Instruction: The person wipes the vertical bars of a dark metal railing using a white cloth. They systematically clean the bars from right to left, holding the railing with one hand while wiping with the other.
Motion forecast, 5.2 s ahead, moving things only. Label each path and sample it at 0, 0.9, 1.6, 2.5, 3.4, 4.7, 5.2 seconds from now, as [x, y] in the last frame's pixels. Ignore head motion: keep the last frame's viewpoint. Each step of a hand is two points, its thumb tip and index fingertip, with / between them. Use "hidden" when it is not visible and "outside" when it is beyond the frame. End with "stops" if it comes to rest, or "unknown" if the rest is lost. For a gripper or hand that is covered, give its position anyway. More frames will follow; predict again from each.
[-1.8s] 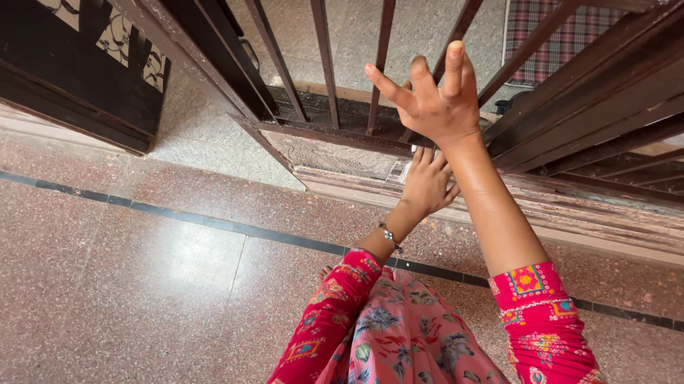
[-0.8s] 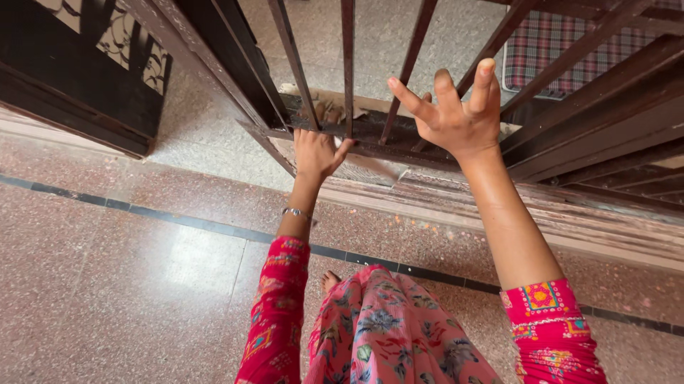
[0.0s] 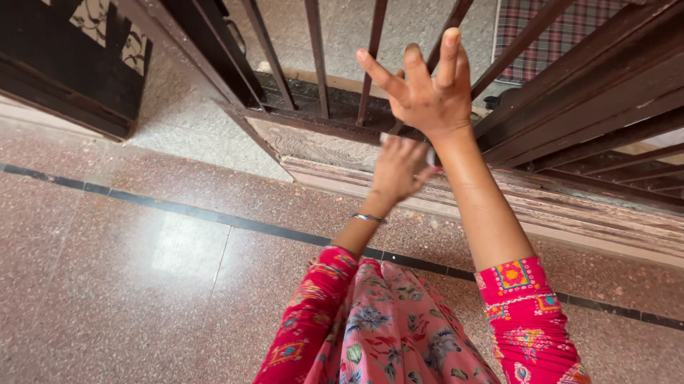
white cloth: [411, 147] [393, 123] [321, 124] [331, 127] [376, 119] [441, 132] [372, 124]
left hand: [439, 167]/[426, 140] [424, 164]/[403, 144] [333, 100]/[312, 106] [342, 112]/[321, 113] [412, 130]/[393, 89] [446, 168]/[448, 140] [383, 123]/[380, 121]
right hand: [419, 66]/[364, 59] [478, 104]/[477, 101] [479, 92]/[519, 83] [487, 88]/[515, 88] [493, 85]/[517, 89] [493, 82]/[512, 90] [492, 80]/[509, 92]

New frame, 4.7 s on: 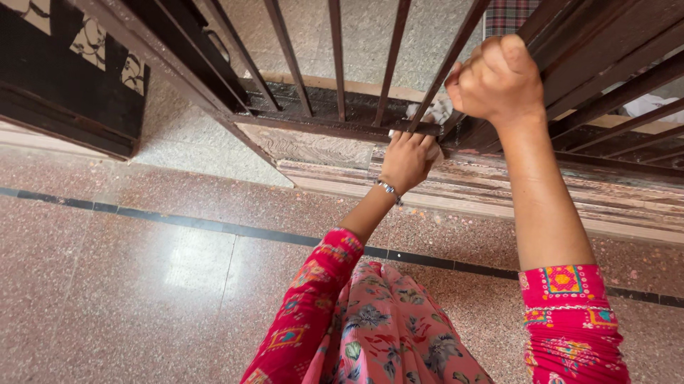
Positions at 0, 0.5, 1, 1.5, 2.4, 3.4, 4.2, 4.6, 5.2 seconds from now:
white cloth: [425, 123] [355, 119] [297, 124] [298, 122] [406, 117] [306, 125] [403, 121] [418, 119] [423, 114]
left hand: [433, 158]/[433, 130] [365, 117]/[362, 116] [297, 103]/[284, 97] [312, 71]/[288, 40] [425, 135]/[415, 105] [320, 103]/[294, 69] [418, 125]/[412, 98] [432, 143]/[427, 107] [433, 132]/[429, 104]
right hand: [463, 66]/[484, 73] [462, 64]/[481, 75] [465, 63]/[483, 80] [466, 65]/[481, 78] [458, 67]/[476, 72] [455, 65]/[476, 80] stops

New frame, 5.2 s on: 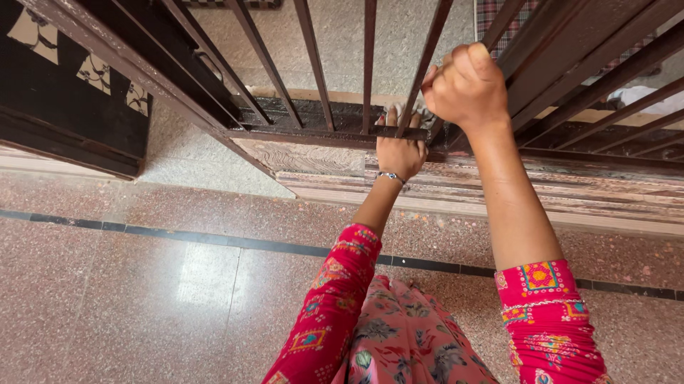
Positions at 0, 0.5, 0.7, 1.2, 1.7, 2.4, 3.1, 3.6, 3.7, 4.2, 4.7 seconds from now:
white cloth: [411, 117] [368, 124] [326, 133] [315, 134] [410, 132] [431, 148] [431, 151] [489, 174] [551, 114] [505, 98] [470, 150]
left hand: [423, 134]/[417, 107] [383, 126]/[370, 97] [332, 124]/[320, 96] [323, 116]/[301, 106] [419, 158]/[422, 135] [433, 155]/[438, 138] [433, 151]/[433, 141] [468, 184]/[472, 160] [483, 155]/[477, 123] [451, 96]/[447, 84] [465, 93]/[455, 82]
right hand: [438, 68]/[451, 80] [437, 64]/[452, 82] [446, 64]/[458, 84] [444, 66]/[459, 81] [433, 70]/[443, 78] [422, 68]/[439, 77] [416, 76]/[436, 83] [463, 180]/[471, 170] [517, 145]/[541, 119] [458, 117]/[490, 102] [450, 168]/[460, 147]

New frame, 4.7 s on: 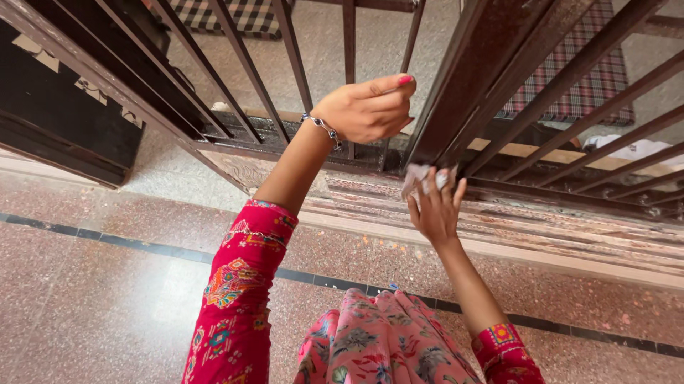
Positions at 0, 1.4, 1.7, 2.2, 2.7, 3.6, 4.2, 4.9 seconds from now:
white cloth: [427, 178] [475, 130] [493, 69] [459, 120] [451, 126] [517, 63] [499, 58] [491, 83]
right hand: [408, 194]/[418, 174] [467, 142]/[450, 132] [496, 64]/[513, 44] [448, 127]/[438, 118] [443, 140]/[432, 125] [470, 84]/[463, 72] [487, 73]/[492, 53] [465, 99]/[462, 89]

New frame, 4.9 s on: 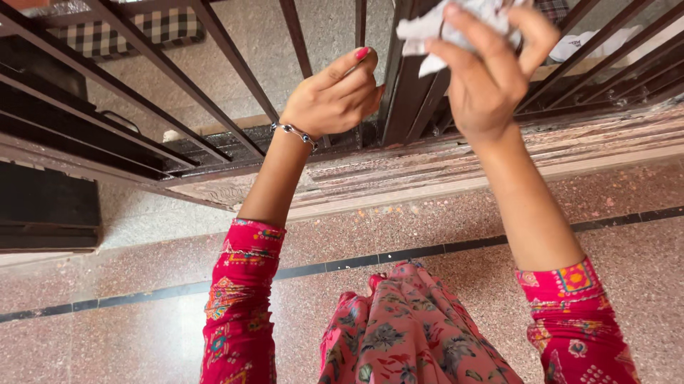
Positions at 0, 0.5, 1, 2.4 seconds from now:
white cloth: [460, 27] [426, 113] [475, 10] [425, 124]
right hand: [436, 52]/[430, 42] [401, 137]/[394, 129] [442, 32]/[429, 27] [389, 149]/[395, 143]

